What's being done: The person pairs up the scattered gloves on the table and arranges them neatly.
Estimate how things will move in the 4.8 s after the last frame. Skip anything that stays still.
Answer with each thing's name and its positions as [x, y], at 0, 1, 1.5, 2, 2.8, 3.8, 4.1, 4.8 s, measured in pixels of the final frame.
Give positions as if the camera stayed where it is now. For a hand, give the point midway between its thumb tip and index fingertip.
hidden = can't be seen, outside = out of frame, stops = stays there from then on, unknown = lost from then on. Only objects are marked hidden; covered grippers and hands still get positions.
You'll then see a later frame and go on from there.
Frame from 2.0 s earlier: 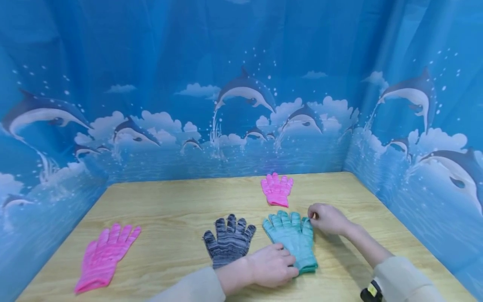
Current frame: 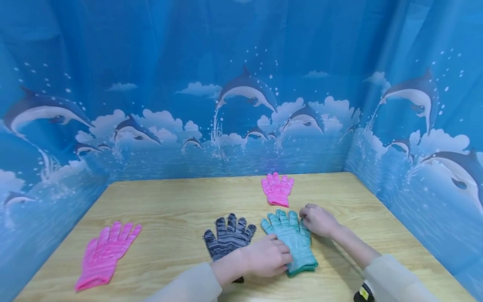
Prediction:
left hand: [286, 265] [267, 238] [268, 240] [271, 241] [270, 246] stops
right hand: [302, 221] [294, 274] [294, 275] [284, 225] [271, 217] [272, 217] [275, 222] [284, 214]

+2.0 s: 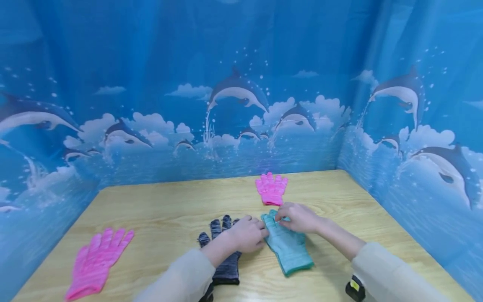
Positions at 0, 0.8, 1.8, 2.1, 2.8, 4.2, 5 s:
right hand: [278, 224] [265, 217] [266, 217] [269, 222] [278, 214] [273, 216] [273, 214]

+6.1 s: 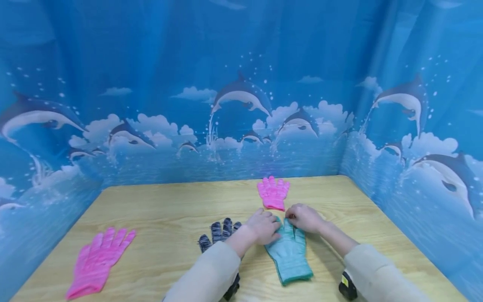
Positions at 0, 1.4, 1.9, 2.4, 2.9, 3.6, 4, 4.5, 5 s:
left hand: [281, 231] [285, 222] [283, 220] [282, 220] [282, 220] [284, 230] stops
right hand: [287, 219] [289, 220] [288, 220] [286, 220] [293, 221] [297, 228] [299, 232] stops

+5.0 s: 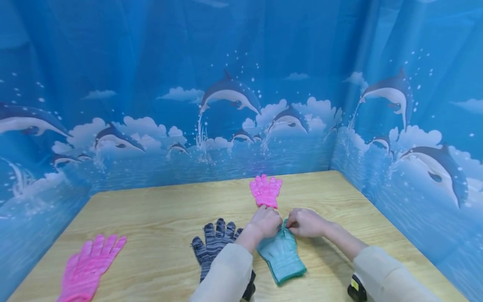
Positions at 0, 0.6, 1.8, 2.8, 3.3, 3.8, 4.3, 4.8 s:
left hand: [277, 227] [277, 228] [286, 266] [285, 282] [283, 279] [285, 277] [287, 278] [290, 279]
right hand: [289, 229] [287, 227] [285, 226] [288, 226] [291, 225] [295, 222] [297, 223] [298, 224]

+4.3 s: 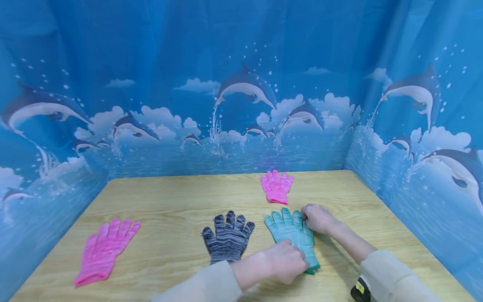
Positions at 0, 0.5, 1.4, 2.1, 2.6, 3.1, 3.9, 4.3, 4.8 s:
pink knit glove: [105, 249] [105, 249] [105, 249] [105, 249] hidden hidden [110, 241] [125, 232] [151, 231]
left hand: [295, 274] [299, 275] [254, 247] [176, 244] unknown
right hand: [308, 221] [309, 222] [277, 212] [274, 204] [274, 203] [273, 200] [274, 200] [275, 203] [279, 203]

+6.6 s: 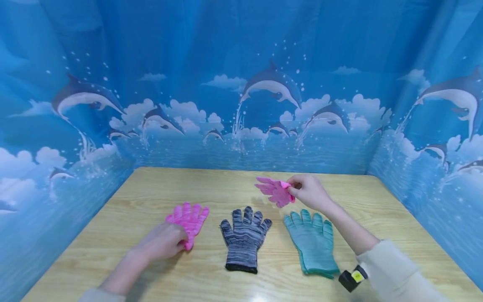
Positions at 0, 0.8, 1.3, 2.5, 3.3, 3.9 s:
pink knit glove: [186, 225] [184, 229] [183, 229] [178, 241] hidden hidden
pink knit glove: [278, 191] [224, 197] [202, 199] [180, 221] stops
left hand: [183, 249] [170, 256] [169, 258] [166, 259] [164, 260] [162, 255]
right hand: [285, 190] [231, 196] [208, 198] [179, 223] [175, 241] [175, 251]

